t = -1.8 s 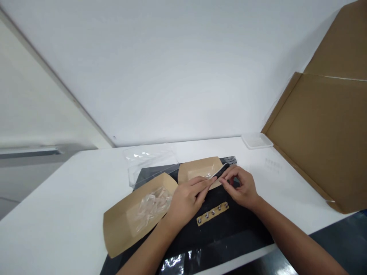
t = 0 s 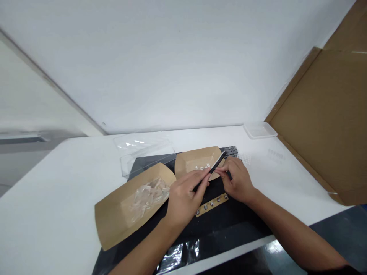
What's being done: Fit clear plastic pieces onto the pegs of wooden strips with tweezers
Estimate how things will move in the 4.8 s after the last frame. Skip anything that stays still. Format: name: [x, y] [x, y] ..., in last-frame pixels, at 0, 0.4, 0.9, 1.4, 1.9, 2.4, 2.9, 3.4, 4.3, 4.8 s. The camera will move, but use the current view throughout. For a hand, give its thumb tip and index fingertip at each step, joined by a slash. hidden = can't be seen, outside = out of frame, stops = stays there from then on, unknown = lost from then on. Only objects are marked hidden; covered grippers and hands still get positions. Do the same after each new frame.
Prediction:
clear plastic nail tip: [216, 170] [217, 168] [216, 173] [216, 172] [216, 169] [214, 170] [212, 167] [213, 165] [214, 162] [212, 166]

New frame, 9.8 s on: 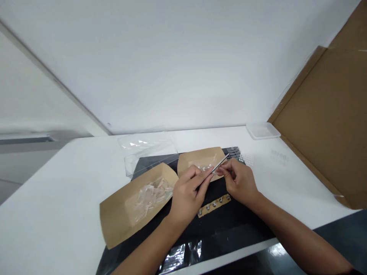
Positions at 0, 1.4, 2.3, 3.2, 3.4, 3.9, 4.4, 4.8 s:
clear plastic nail tip: [219, 170] [218, 166] [215, 165] [215, 164] [214, 166] [216, 163] [215, 164] [211, 171]
left hand: [210, 175]/[216, 167] [210, 175]/[216, 167] [209, 175]/[216, 172] [208, 173]/[212, 183] [209, 173]/[210, 189] [208, 174]/[210, 189] [207, 174]/[213, 182] [207, 173]/[214, 176]
right hand: [222, 169]/[222, 171] [222, 164]/[220, 172] [218, 165]/[216, 172] stops

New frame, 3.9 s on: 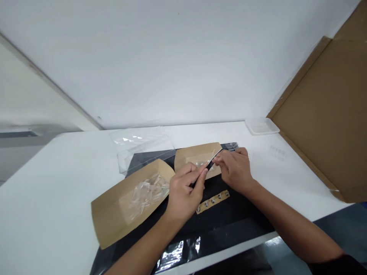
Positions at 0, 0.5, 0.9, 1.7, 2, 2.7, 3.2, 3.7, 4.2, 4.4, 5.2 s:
black curved nail file: [208, 167] [207, 166] [205, 167] [198, 161] [199, 164] [196, 167] stops
clear plastic nail tip: [214, 160] [214, 161] [210, 167] [214, 163] [214, 166] [214, 167] [216, 172] [215, 175] [215, 179] [215, 179] [208, 195]
left hand: [206, 170]/[208, 186] [205, 170]/[211, 179] [205, 170]/[212, 173] [198, 165]/[201, 160] [196, 167]/[200, 161] [210, 171]/[213, 172] [214, 174]/[216, 176] [215, 172]/[216, 177] [215, 176]/[216, 174] [216, 177]/[213, 176] [200, 165]/[197, 173]
right hand: [217, 158]/[216, 165] [218, 159]/[216, 166] [216, 160]/[215, 168] [216, 160]/[216, 165] [217, 164]/[216, 167] [218, 168]/[218, 170] [218, 172]/[218, 174] [216, 182]/[218, 179] [213, 184]/[219, 177] [213, 189]/[216, 178] [206, 204]/[208, 193]

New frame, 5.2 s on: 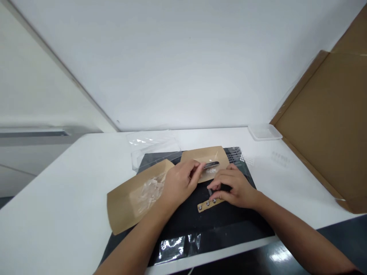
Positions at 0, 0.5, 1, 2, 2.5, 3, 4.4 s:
clear plastic nail tip: [210, 192] [199, 208] [199, 208] [199, 209] [199, 208] [199, 207] [200, 204]
left hand: [203, 165]/[201, 173] [198, 164]/[204, 156] [192, 165]/[181, 142] [191, 167]/[179, 143] [192, 166]/[179, 144] [193, 166]/[180, 144] [173, 188]/[170, 190]
right hand: [208, 201]/[210, 191] [195, 219]/[201, 206] [196, 216]/[200, 203] [198, 223]/[200, 209] [199, 208]/[204, 211] [201, 207]/[205, 211] [203, 203]/[205, 202]

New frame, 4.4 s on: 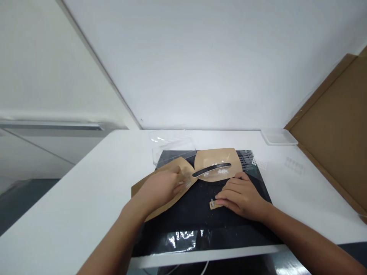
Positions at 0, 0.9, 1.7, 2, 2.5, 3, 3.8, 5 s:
black curved nail file: [212, 167] [212, 167] [212, 167] [212, 167] [212, 167] [212, 167] [215, 167] [228, 167]
clear plastic nail tip: hidden hidden [198, 173] [233, 172] [232, 172] [231, 174] [232, 169] [238, 163]
left hand: [189, 183]/[186, 185] [182, 181]/[180, 180] [200, 175]/[202, 175] [232, 175]/[234, 163] [231, 173]/[233, 167] [228, 174]/[233, 172] [213, 171]/[210, 171] [227, 171]/[228, 168]
right hand: [217, 200]/[219, 199] [220, 197]/[223, 198] [223, 192]/[224, 192] [232, 179]/[233, 167] [232, 175]/[233, 169] [234, 174]/[231, 170] [235, 169]/[236, 173] [240, 164]/[240, 168]

